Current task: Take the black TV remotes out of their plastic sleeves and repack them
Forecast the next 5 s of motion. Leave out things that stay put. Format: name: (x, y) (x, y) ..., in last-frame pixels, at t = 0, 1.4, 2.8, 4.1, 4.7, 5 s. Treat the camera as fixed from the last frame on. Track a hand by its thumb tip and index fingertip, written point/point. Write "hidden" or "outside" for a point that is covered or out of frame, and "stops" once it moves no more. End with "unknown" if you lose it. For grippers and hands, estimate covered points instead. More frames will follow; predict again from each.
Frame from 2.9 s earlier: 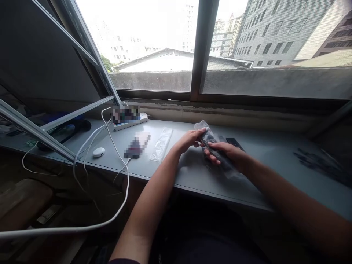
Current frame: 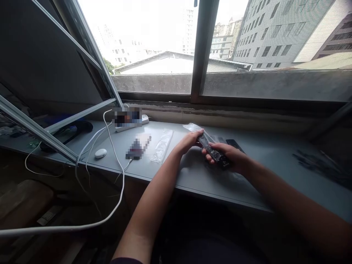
black TV remote: (213, 150) (226, 149) (225, 145) (228, 144) (222, 148) (224, 147)
clear plastic sleeve: (202, 138) (195, 125) (196, 129) (188, 129) (197, 140) (201, 137)
left hand: (205, 129)/(208, 138) (189, 121)/(195, 122) (193, 123)/(195, 126) (181, 124)/(180, 122) (201, 130)/(202, 125) (188, 119)/(197, 122)
right hand: (209, 145)/(204, 149) (215, 138)/(211, 138) (216, 136)/(209, 136) (223, 134)/(215, 141) (214, 140)/(203, 143) (218, 136)/(204, 139)

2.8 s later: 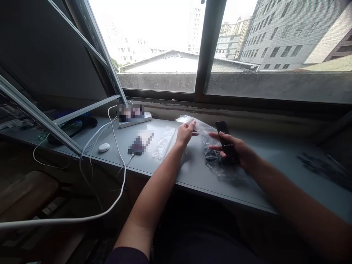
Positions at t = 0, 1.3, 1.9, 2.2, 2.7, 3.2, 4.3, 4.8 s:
black TV remote: (227, 143) (229, 142) (224, 146) (226, 144) (225, 144) (224, 145) (221, 138) (219, 138)
clear plastic sleeve: (198, 127) (190, 126) (198, 137) (203, 134) (176, 139) (172, 147) (163, 146) (163, 146)
left hand: (196, 120)/(197, 124) (183, 121)/(182, 119) (202, 128)/(204, 123) (190, 116)/(199, 120) (175, 124)/(174, 118) (187, 125)/(181, 125) (208, 124)/(211, 131) (205, 127)/(206, 129)
right hand: (218, 134)/(211, 133) (224, 132)/(216, 138) (216, 137)/(204, 141) (219, 134)/(206, 136) (221, 132)/(210, 135) (218, 133)/(209, 137) (220, 135)/(211, 134) (219, 134)/(211, 132)

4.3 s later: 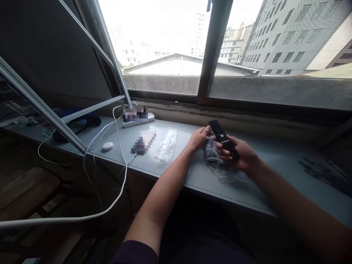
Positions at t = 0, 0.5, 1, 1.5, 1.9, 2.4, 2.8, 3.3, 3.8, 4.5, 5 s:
black TV remote: (223, 139) (222, 140) (222, 140) (218, 142) (223, 141) (221, 142) (223, 141) (218, 141) (220, 138) (219, 134) (217, 146)
left hand: (211, 126)/(213, 132) (207, 129)/(209, 131) (204, 127)/(203, 125) (204, 128)/(203, 126) (205, 128)/(204, 126) (205, 128)/(204, 127) (205, 128)/(205, 128) (204, 130)/(206, 131) stops
right hand: (223, 137)/(214, 135) (222, 136)/(214, 133) (224, 134)/(215, 134) (221, 136)/(212, 135) (223, 135)/(213, 133) (224, 136)/(214, 135) (222, 138)/(214, 135) (224, 134)/(214, 133) (222, 136)/(215, 134) (216, 142)/(217, 132) (211, 149)/(214, 142)

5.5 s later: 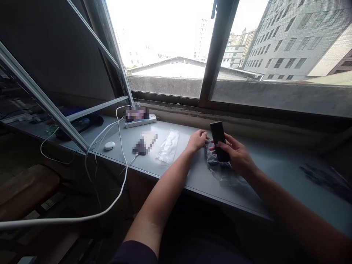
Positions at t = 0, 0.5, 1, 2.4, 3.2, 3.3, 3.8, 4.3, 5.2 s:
black TV remote: (220, 142) (222, 142) (243, 134) (222, 150) (199, 148) stops
left hand: (206, 132)/(208, 133) (214, 145)/(214, 140) (222, 154)/(225, 151) (218, 135)/(215, 130) (195, 133)/(197, 132) (195, 134)/(197, 134) (196, 136)/(197, 134) (196, 136)/(198, 134) (204, 138)/(204, 134)
right hand: (218, 142)/(216, 133) (224, 138)/(217, 138) (232, 133)/(233, 130) (217, 143)/(214, 135) (226, 136)/(223, 135) (225, 139)/(223, 136) (230, 147)/(231, 143) (237, 156)/(235, 150) (235, 155)/(233, 152)

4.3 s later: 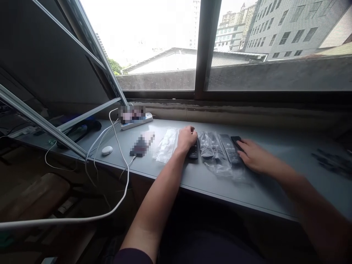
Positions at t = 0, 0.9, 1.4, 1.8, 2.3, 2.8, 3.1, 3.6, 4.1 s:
black TV remote: (230, 152) (230, 152) (230, 152) (231, 153) (221, 146) (213, 149) (216, 152) (215, 152) (215, 155)
clear plastic sleeve: (232, 155) (232, 155) (232, 155) (232, 156) (220, 145) (212, 146) (216, 151) stops
left hand: (193, 132)/(195, 130) (201, 134)/(201, 130) (204, 137)/(205, 133) (204, 136)/(205, 133) (205, 123)/(206, 123) (203, 121)/(199, 124) (208, 125)/(203, 128) (201, 119)/(199, 123) (208, 124)/(199, 135)
right hand: (238, 149)/(236, 142) (235, 150)/(233, 145) (233, 156)/(238, 158) (235, 153)/(240, 161) (230, 145)/(234, 154) (211, 142)/(208, 145) (209, 145)/(208, 148) (208, 146)/(204, 152) (206, 146)/(206, 153)

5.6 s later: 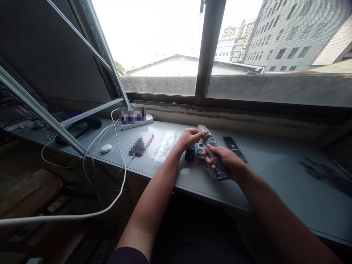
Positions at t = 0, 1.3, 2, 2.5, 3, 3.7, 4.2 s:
black TV remote: (215, 158) (214, 155) (215, 157) (218, 161) (223, 151) (218, 156) (217, 160)
clear plastic sleeve: (212, 152) (207, 139) (204, 136) (198, 131) (192, 127) (193, 127) (195, 133)
left hand: (209, 131)/(202, 140) (206, 128)/(200, 137) (202, 124)/(199, 134) (195, 121)/(195, 126) (186, 123)/(189, 121) (185, 119)/(185, 119) (187, 120)/(188, 117)
right hand: (206, 145)/(205, 150) (207, 145)/(207, 149) (207, 145)/(206, 149) (208, 145)/(200, 151) (215, 139)/(212, 141) (207, 148)/(204, 147) (206, 153)/(201, 150)

